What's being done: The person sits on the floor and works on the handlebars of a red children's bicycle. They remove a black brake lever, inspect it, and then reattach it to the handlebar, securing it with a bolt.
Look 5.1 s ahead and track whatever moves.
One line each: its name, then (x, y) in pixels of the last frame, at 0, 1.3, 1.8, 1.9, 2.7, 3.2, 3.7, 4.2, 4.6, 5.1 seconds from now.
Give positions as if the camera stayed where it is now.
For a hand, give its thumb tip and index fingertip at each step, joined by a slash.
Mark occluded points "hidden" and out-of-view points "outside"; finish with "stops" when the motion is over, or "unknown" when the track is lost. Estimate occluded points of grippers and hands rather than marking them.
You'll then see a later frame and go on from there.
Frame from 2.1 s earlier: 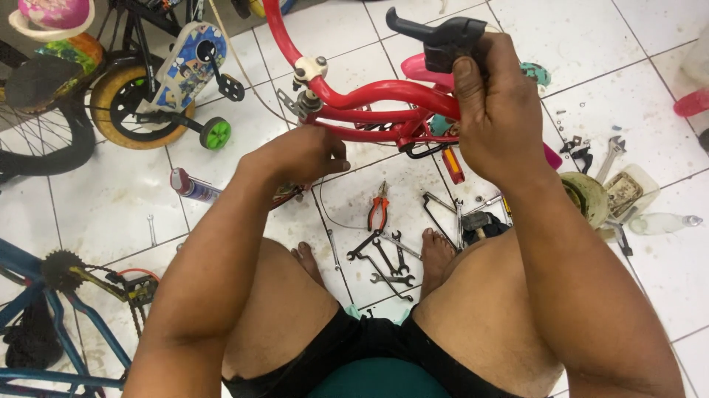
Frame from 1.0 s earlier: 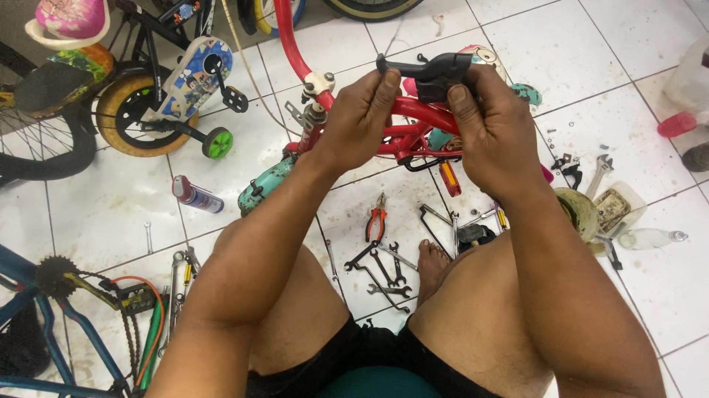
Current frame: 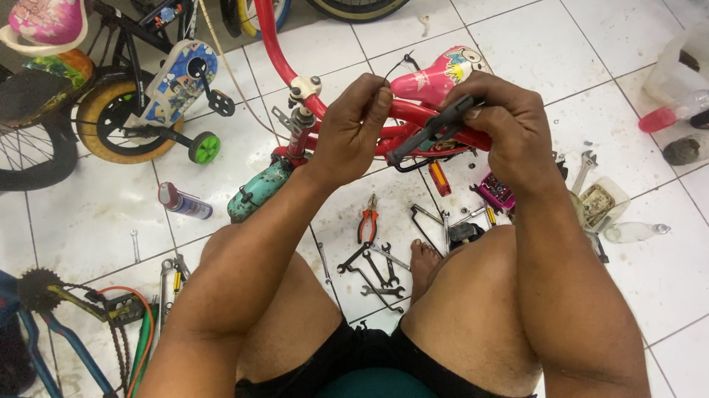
black brake lever: (441, 125) (424, 123) (420, 118) (419, 118) (426, 121) (418, 134) (414, 127) (415, 135) (425, 134) (433, 108)
thin brake cable wire: (393, 69) (387, 95) (385, 96) (387, 102) (382, 88) (379, 79) (370, 76) (373, 66) (367, 64) (402, 109)
left hand: (386, 95)/(390, 107) (385, 121)/(390, 126) (380, 112)/(397, 117) (374, 105)/(391, 114) (380, 138)/(396, 143) (373, 98)/(369, 118) (388, 142)/(354, 120) (389, 142)/(356, 117) (396, 125)/(364, 115) (388, 118)/(401, 122)
right hand: (477, 117)/(446, 103) (448, 107)/(437, 100) (445, 115)/(434, 99) (438, 122)/(430, 103) (431, 131)/(442, 105) (432, 141)/(447, 126) (416, 163)/(450, 130) (427, 155)/(422, 122) (421, 149)/(434, 121) (425, 123)/(446, 101)

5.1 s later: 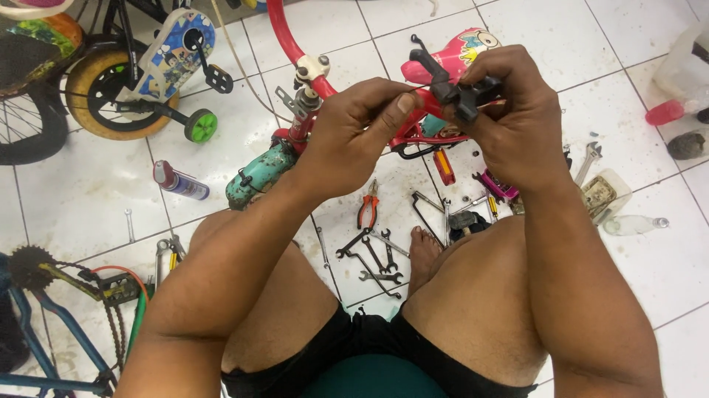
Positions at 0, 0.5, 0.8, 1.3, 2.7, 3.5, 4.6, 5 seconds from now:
black brake lever: (452, 88) (452, 95) (454, 98) (451, 100) (488, 68) (465, 110) (458, 109) (461, 100)
thin brake cable wire: (421, 87) (436, 129) (426, 110) (420, 94) (428, 114) hidden hidden hidden
left hand: (406, 97)/(418, 102) (427, 133)/(429, 133) (409, 107)/(414, 104) (411, 101)/(415, 96) (413, 120)/(419, 117) (431, 127)/(434, 121) (434, 115)/(431, 111) (435, 114)/(431, 112)
right hand: (442, 105)/(468, 81) (452, 114)/(463, 88) (443, 111)/(462, 87) (452, 118)/(469, 94) (514, 60)/(515, 56) (488, 43)/(480, 73) (486, 50)/(488, 65) (487, 50)/(494, 61)

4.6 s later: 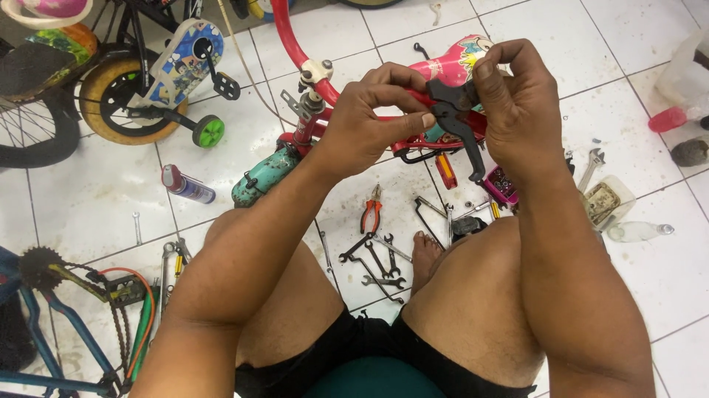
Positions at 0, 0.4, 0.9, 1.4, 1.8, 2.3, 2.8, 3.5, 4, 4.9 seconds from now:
black brake lever: (455, 113) (458, 104) (461, 98) (478, 95) (487, 82) (488, 88) (482, 104) (470, 113) (472, 109) (443, 76)
thin brake cable wire: hidden hidden (434, 101) (445, 100) (453, 90) (452, 102) hidden hidden hidden hidden
left hand: (432, 119)/(429, 115) (433, 118)/(429, 116) (435, 111)/(433, 110) (431, 110)/(435, 102) (443, 105)/(445, 96) (444, 116)/(444, 106) (439, 122)/(439, 118) (434, 115)/(423, 117) (441, 126)/(441, 79) (430, 92)/(419, 84)
right hand: (481, 57)/(483, 71) (481, 57)/(489, 68) (445, 116)/(485, 77) (474, 96)/(502, 69) (493, 84)/(494, 62) (496, 87)/(493, 63) (486, 106)/(489, 77) (463, 119)/(475, 93) (467, 112)/(474, 91) (439, 95)/(463, 44)

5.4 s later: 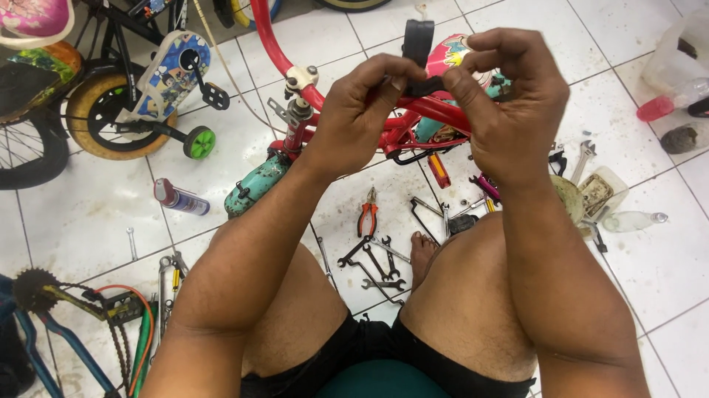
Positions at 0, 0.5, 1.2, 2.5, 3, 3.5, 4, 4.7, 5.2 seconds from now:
black brake lever: (419, 61) (380, 51) (383, 175) (388, 170) (383, 169) (380, 173) (364, 195) (368, 160) (368, 157)
thin brake cable wire: hidden (417, 89) (416, 102) (408, 117) (408, 120) (407, 119) (396, 142) (395, 121) (402, 118)
left hand: (403, 79)/(421, 76) (354, 59)/(354, 17) (399, 97)/(422, 120) (403, 105)/(406, 120) (402, 110)/(403, 122) (401, 117)/(398, 137) (392, 144)/(392, 164) (388, 118)/(396, 113) (393, 117)/(400, 106)
right hand: (441, 70)/(471, 47) (446, 66)/(456, 41) (418, 94)/(436, 64) (407, 134)/(415, 115) (404, 137)/(411, 108) (407, 125)/(414, 115) (398, 150)/(400, 143) (402, 125)/(411, 127) (401, 117)/(413, 107)

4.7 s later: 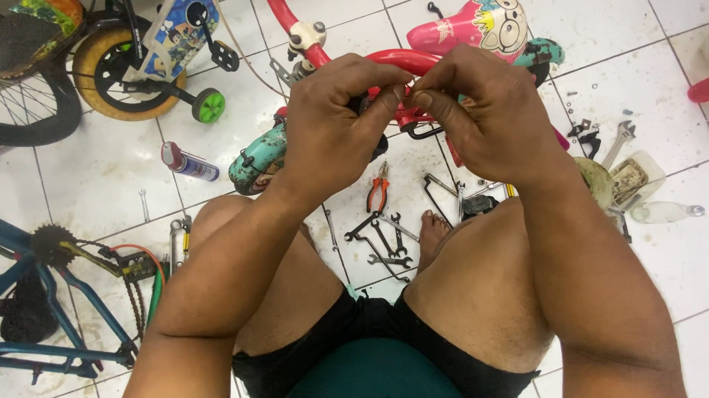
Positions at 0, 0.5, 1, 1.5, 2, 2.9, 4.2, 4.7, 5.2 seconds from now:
black brake lever: (374, 135) (375, 131) (376, 128) (363, 133) (363, 139) (372, 138) (356, 140) stops
thin brake cable wire: (408, 91) (417, 87) (414, 81) (419, 96) (430, 107) (414, 98) (398, 101) (396, 103) (402, 102)
left hand: (400, 87)/(410, 81) (406, 85)/(414, 73) (408, 79)/(406, 72) (414, 101)/(416, 90) (426, 100)/(417, 112) (404, 92)/(392, 105) (381, 94)/(383, 109) (388, 95)/(382, 111) (389, 97)/(384, 112)
right hand: (417, 96)/(426, 98) (416, 86)/(430, 74) (418, 81)/(418, 83) (433, 91)/(430, 91) (438, 106)/(436, 106) (421, 104)/(424, 93) (406, 111)/(407, 94) (392, 118)/(403, 88) (398, 109)/(427, 92)

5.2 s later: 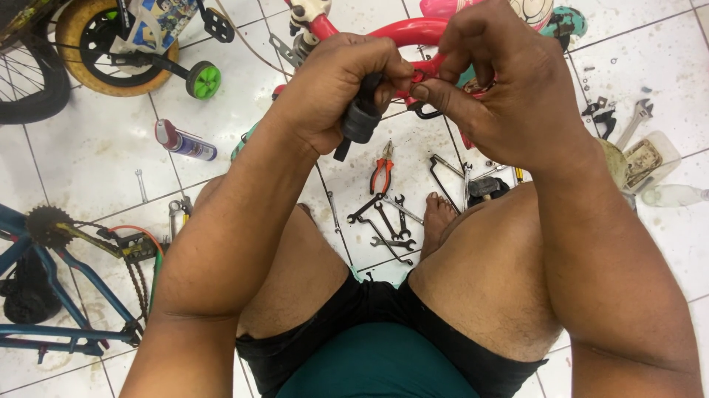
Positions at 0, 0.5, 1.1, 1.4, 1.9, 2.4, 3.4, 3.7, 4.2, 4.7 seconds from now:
black brake lever: (359, 117) (363, 120) (378, 126) (370, 126) (373, 129) (362, 113) (383, 105) (378, 63) (396, 30) (397, 42)
thin brake cable wire: (418, 75) (416, 69) (416, 64) (404, 66) (405, 65) (405, 57) (433, 25) (440, 23) (443, 4) outside
left hand: (403, 69)/(397, 87) (403, 73)/(399, 89) (406, 68)/(394, 85) (397, 66)/(391, 86) (397, 70)/(389, 87) (382, 49)/(384, 71) (420, 22)/(428, 10) (345, 21)/outside (385, 36)/outside (377, 41)/(382, 1)
right hand: (412, 84)/(447, 64) (412, 76)/(427, 61) (415, 71)/(427, 61) (406, 68)/(415, 64) (405, 68)/(416, 69) (414, 69)/(428, 65) (423, 48)/(438, 49) (437, 50)/(454, 52) (415, 76)/(433, 35) (428, 69)/(435, 26)

